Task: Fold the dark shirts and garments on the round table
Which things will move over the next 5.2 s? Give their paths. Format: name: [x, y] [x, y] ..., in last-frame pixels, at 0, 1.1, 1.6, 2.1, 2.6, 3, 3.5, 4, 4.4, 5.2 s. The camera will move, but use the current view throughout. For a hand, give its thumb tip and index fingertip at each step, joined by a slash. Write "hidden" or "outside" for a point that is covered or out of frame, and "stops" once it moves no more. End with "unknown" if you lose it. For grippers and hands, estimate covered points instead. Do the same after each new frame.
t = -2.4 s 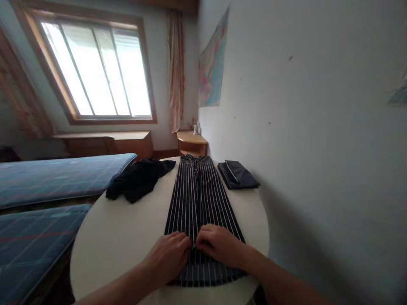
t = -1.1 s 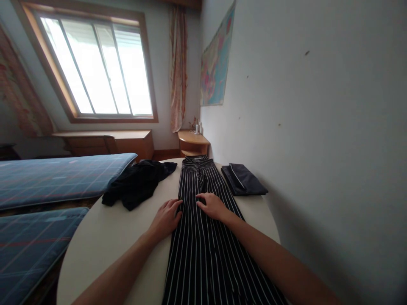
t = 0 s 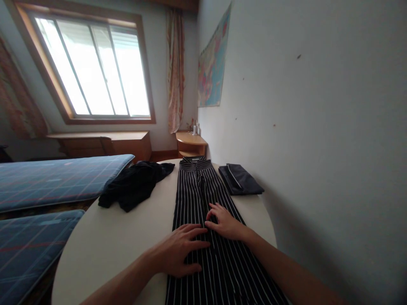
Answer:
left hand: [199, 273]/[213, 246] [203, 290]/[220, 246] [175, 285]/[191, 263] [190, 205]/[194, 193] [193, 196]/[198, 183] [195, 195]/[201, 186] [190, 208]/[199, 195] [180, 256]/[186, 252] [156, 225]/[166, 227] [163, 227]/[167, 232]
right hand: [206, 224]/[208, 221] [217, 248]/[212, 238] [205, 261]/[199, 240] [199, 207]/[198, 198] [197, 193]/[199, 184] [199, 192]/[201, 179] [196, 196]/[197, 188] [193, 232]/[195, 212] [233, 226]/[220, 226] [237, 231]/[226, 232]

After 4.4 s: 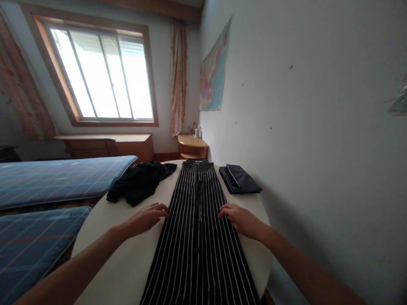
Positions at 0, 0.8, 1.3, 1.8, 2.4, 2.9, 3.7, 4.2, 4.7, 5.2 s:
black shirt with white stripes: [198, 220] [198, 219] [199, 217] [199, 202] [200, 219] [199, 216] [199, 219] [199, 230] stops
left hand: [160, 218]/[169, 219] [167, 219]/[170, 224] [172, 201]/[175, 202] [176, 190]/[178, 188] [163, 220]/[178, 208] [164, 211]/[179, 211] [172, 207]/[181, 198] [171, 209]/[178, 209] [180, 193]/[176, 187] [179, 196]/[181, 189]
right hand: [232, 219]/[220, 219] [235, 224]/[225, 225] [227, 206]/[226, 205] [222, 187]/[219, 186] [229, 217]/[217, 203] [228, 214]/[217, 211] [223, 207]/[214, 199] [225, 212]/[219, 210] [215, 192]/[217, 186] [215, 199]/[211, 192]

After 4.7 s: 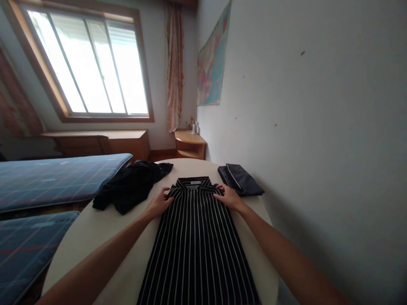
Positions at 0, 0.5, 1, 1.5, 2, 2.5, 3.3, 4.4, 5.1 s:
black shirt with white stripes: [196, 236] [196, 233] [197, 226] [195, 227] [194, 224] [196, 220] [187, 225] [191, 220] [190, 222]
left hand: [175, 197]/[171, 190] [175, 201]/[177, 192] [175, 183]/[175, 176] [180, 178]/[176, 177] [174, 178]/[171, 171] [213, 244]/[215, 220] [193, 232]/[187, 213] [194, 227]/[195, 208] [208, 266]/[215, 234]
right hand: [214, 195]/[216, 189] [214, 203]/[209, 195] [216, 177]/[211, 170] [216, 183]/[210, 178] [208, 178]/[206, 174] [194, 191]/[195, 183] [186, 211]/[184, 200] [220, 195]/[223, 194] [222, 196]/[224, 196]

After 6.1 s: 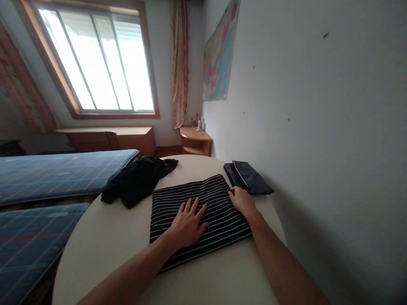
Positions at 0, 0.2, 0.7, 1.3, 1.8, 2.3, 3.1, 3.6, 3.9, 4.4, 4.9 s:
black shirt with white stripes: [198, 217] [199, 218] [189, 214] [179, 221] [173, 228] [199, 221] [204, 221] [212, 214] [217, 199] [224, 179] [242, 168]
left hand: [209, 224]/[207, 204] [197, 214]/[197, 200] [160, 197]/[162, 196] [158, 188]/[155, 195] [156, 187]/[155, 182] [176, 197]/[173, 188] [190, 207]/[186, 194] [193, 208]/[190, 195] [195, 211]/[190, 197] stops
right hand: [230, 192]/[231, 192] [230, 189]/[231, 189] [206, 168]/[209, 169] [149, 207]/[149, 208] [146, 233]/[148, 216] [186, 228]/[180, 216] [214, 195]/[218, 197] [219, 192]/[213, 188] [223, 181]/[218, 175] [222, 162]/[217, 157] [244, 152]/[240, 148]

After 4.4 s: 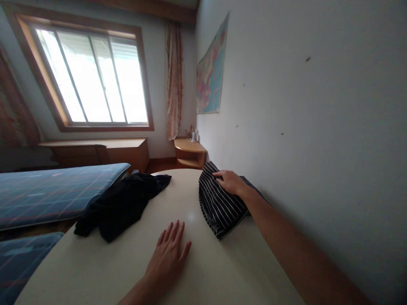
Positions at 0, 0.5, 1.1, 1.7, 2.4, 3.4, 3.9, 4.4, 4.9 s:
black shirt with white stripes: [221, 200] [239, 185] [247, 192] [247, 194] stops
plain black garment: [121, 204] [121, 204] [121, 204] [121, 204] [126, 198] [161, 216] [165, 216] [181, 244] [169, 285]
left hand: [189, 243]/[183, 224] [189, 243]/[183, 224] [190, 243]/[184, 224] [189, 244]/[183, 224] [129, 216]/[126, 208] [179, 248]/[189, 231] [176, 240]/[180, 237] [160, 216]/[161, 213] [175, 245]/[163, 258]
right hand: [218, 179]/[212, 174] [240, 168]/[235, 163] [252, 179]/[248, 175] [229, 189]/[235, 184] [198, 223]/[198, 214] [204, 214]/[203, 207] [205, 212]/[203, 206] [220, 204]/[206, 209] [199, 251]/[194, 224]

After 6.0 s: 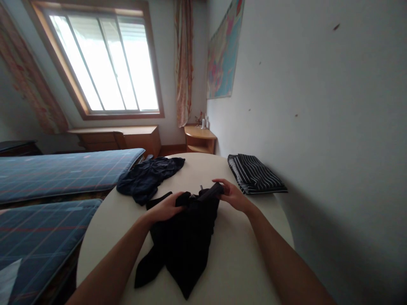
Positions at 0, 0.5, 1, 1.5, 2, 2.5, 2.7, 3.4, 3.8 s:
plain black garment: [187, 230] [194, 204] [193, 201] [195, 198] [194, 197] [191, 196] [191, 195] [199, 195] [198, 195]
left hand: [189, 206]/[191, 196] [182, 194]/[171, 177] [168, 185]/[171, 180] [184, 200]/[183, 193] [186, 227]/[189, 223] [158, 179]/[159, 179] [169, 183]/[166, 182] [164, 188]/[149, 167] [158, 187]/[150, 171]
right hand: [216, 196]/[212, 181] [214, 195]/[219, 180] [223, 183]/[229, 171] [216, 199]/[215, 184] [224, 190]/[223, 188] [233, 179]/[232, 177] [220, 188]/[223, 185] [234, 176]/[235, 174] [219, 206]/[217, 189]

